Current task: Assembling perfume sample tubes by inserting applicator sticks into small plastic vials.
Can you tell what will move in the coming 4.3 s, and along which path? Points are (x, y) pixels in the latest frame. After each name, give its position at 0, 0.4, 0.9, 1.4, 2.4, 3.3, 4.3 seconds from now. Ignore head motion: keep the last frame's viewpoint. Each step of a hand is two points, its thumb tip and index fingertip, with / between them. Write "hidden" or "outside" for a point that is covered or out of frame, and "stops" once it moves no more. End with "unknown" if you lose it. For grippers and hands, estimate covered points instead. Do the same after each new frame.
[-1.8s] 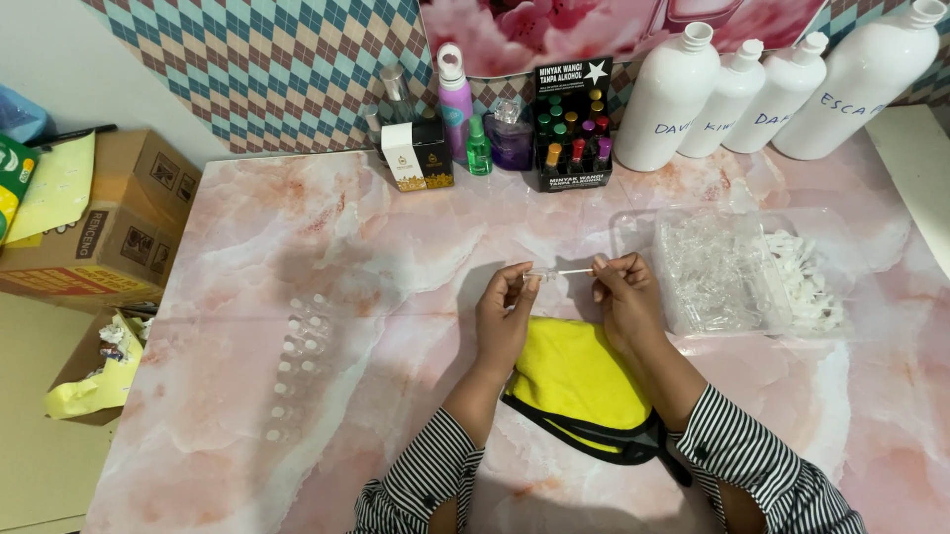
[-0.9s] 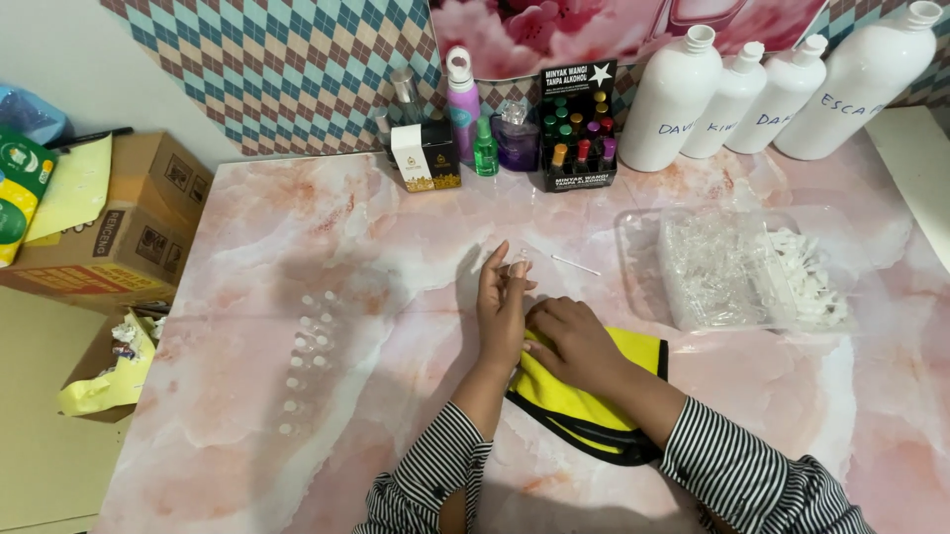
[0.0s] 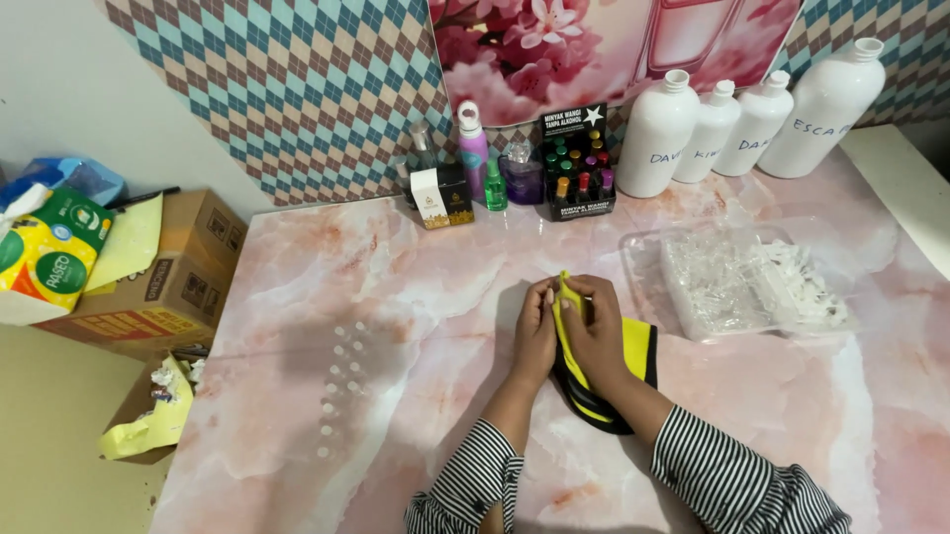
left hand: (550, 291)/(560, 281) (544, 289)/(560, 286) (526, 284)/(543, 272) (536, 284)/(548, 271) (546, 286)/(550, 279) (555, 291)/(557, 282) (560, 289)/(565, 282)
right hand: (569, 298)/(569, 282) (557, 307)/(552, 295) (569, 306)/(561, 297) (554, 307)/(548, 293) (559, 299)/(561, 278) (581, 283)/(568, 284) (576, 290)/(579, 298)

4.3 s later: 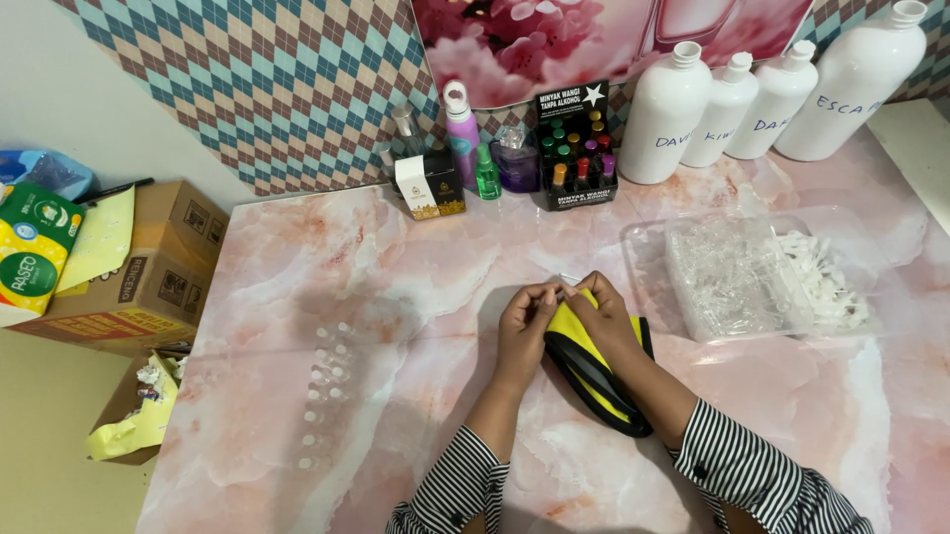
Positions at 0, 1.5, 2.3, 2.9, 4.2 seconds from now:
small clear plastic vial: (557, 292) (549, 293) (570, 302) (545, 298) (533, 296)
left hand: (553, 291)/(559, 282) (538, 283)/(543, 292) (578, 311)/(580, 309) (527, 286)/(545, 286) (523, 282)/(533, 283)
right hand: (572, 288)/(575, 297) (583, 286)/(588, 277) (594, 270)/(574, 295) (577, 278)/(556, 311) (518, 371)/(525, 325)

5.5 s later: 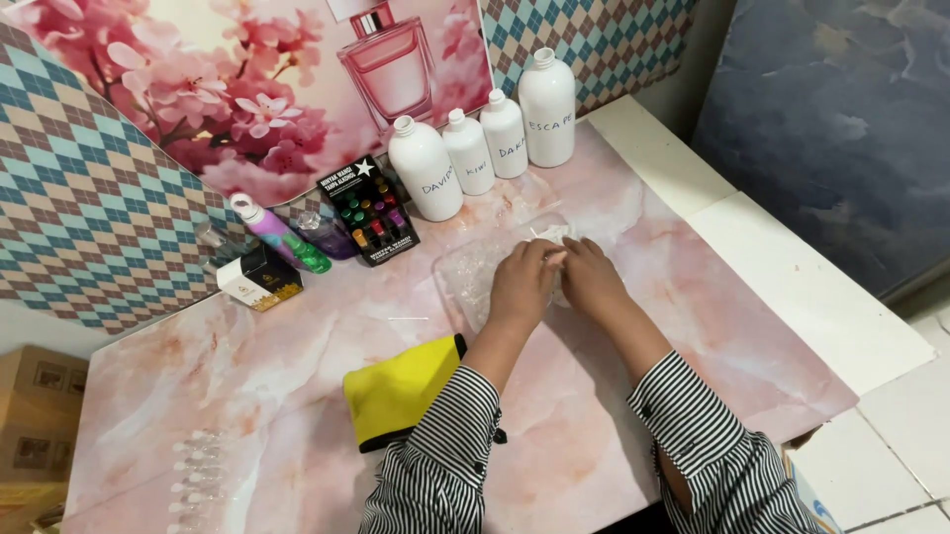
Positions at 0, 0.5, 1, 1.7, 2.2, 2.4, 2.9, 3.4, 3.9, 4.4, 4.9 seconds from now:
small clear plastic vial: hidden hidden (412, 324) (360, 355) (362, 354) (363, 354) (359, 354) (360, 357) (344, 371) (233, 497) (201, 526)
white applicator stick cap: hidden hidden (478, 295) (383, 338) (377, 344) (371, 345) (364, 349) (364, 351) (345, 365) (233, 491) (200, 519)
left hand: (559, 257)/(556, 251) (564, 262)/(562, 251) (423, 321)/(416, 312) (387, 354)/(375, 341) (384, 353)/(375, 342) (383, 353)/(375, 341) (378, 352)/(371, 340) (381, 358)/(370, 340) (363, 382)/(348, 353) (276, 513)/(216, 498) (249, 523)/outside
right hand: (560, 271)/(551, 252) (573, 270)/(563, 260) (472, 300)/(476, 285) (388, 325)/(402, 321) (387, 330)/(397, 330) (379, 335)/(388, 333) (380, 331)/(372, 336) (368, 367)/(374, 339) (358, 373)/(360, 353) (262, 490)/(248, 469) (226, 526)/(220, 496)

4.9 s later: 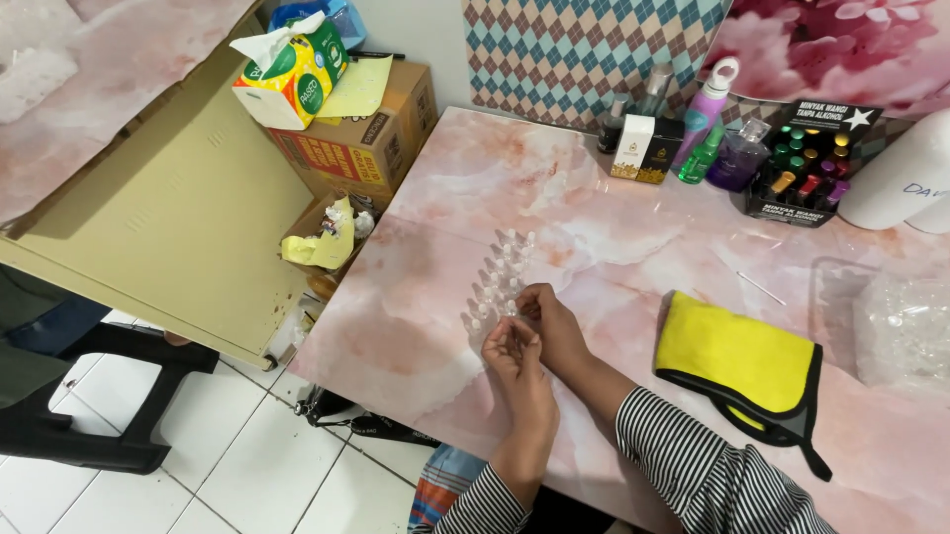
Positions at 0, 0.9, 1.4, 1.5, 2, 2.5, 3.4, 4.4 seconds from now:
left hand: (536, 339)/(505, 326) (551, 337)/(518, 317) (737, 367)/(752, 333) (736, 366)/(747, 344) (759, 364)/(762, 348) (899, 342)/(924, 347) (907, 316)/(930, 304) (900, 320)/(908, 318)
right hand: (511, 324)/(522, 300) (562, 307)/(581, 281) (721, 331)/(724, 307) (731, 343)/(735, 315) (744, 348)/(745, 316) outside (949, 351)/(948, 337) (896, 338)/(896, 319)

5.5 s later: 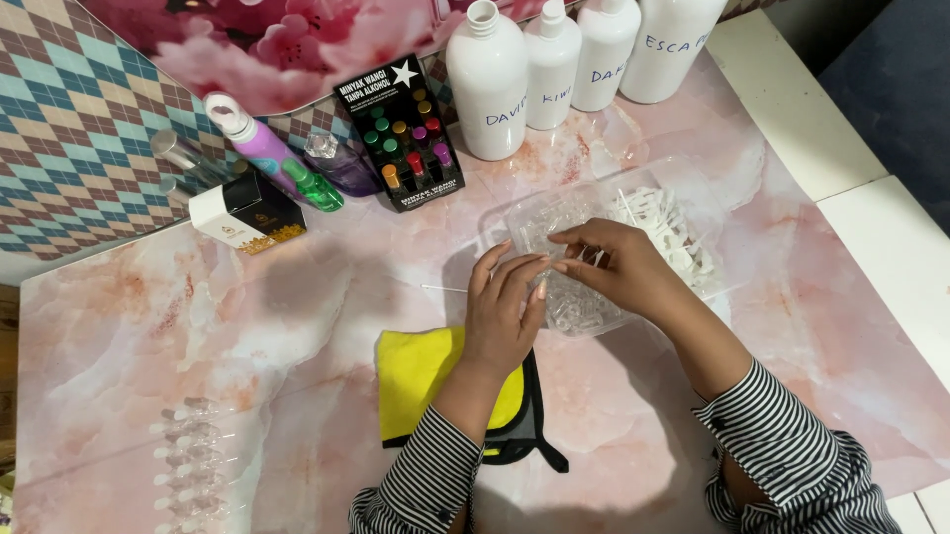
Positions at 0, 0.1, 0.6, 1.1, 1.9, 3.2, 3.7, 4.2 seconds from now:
white cotton swab: (447, 289) (447, 289) (447, 289) (447, 289) (447, 289) (468, 292) (472, 278) (466, 284)
small clear plastic vial: (558, 255) (561, 246) (560, 273) (522, 278) (435, 319) (417, 318) (427, 312) (427, 314)
left hand: (540, 287)/(546, 263) (540, 288)/(547, 265) (566, 300)/(556, 278) (525, 280)/(527, 266) (442, 315)/(440, 305) (430, 319)/(423, 304) stops
right hand: (555, 264)/(553, 241) (561, 258)/(560, 229) (549, 264)/(573, 274) (554, 242)/(561, 253) (491, 343)/(486, 334) (453, 301)/(453, 294) (466, 286)/(485, 254) (471, 282)/(477, 258)

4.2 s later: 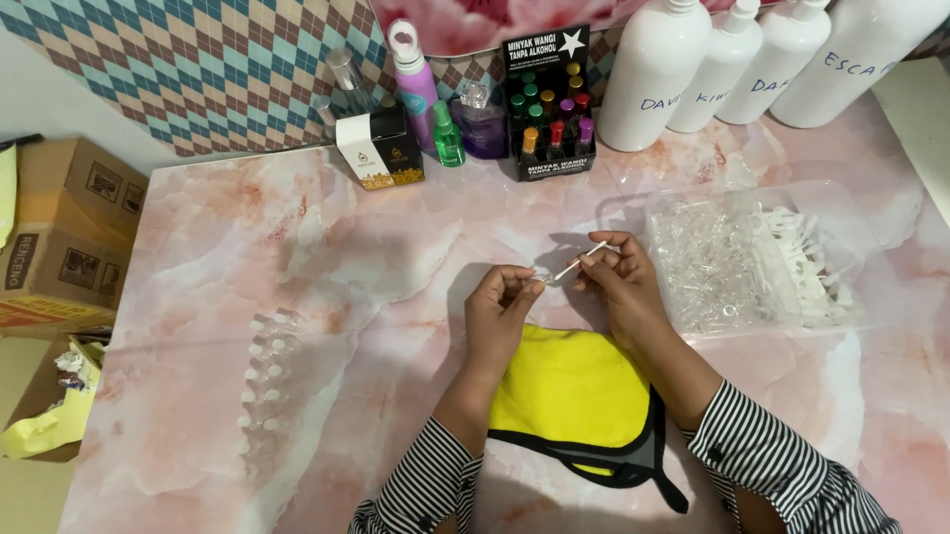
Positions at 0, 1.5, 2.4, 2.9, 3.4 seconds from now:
white cotton swab: (579, 261) (550, 275) stops
right hand: (587, 259)/(597, 237) (566, 271)/(565, 270) (566, 269)/(566, 260) (573, 264)/(579, 259) (571, 265)/(582, 264)

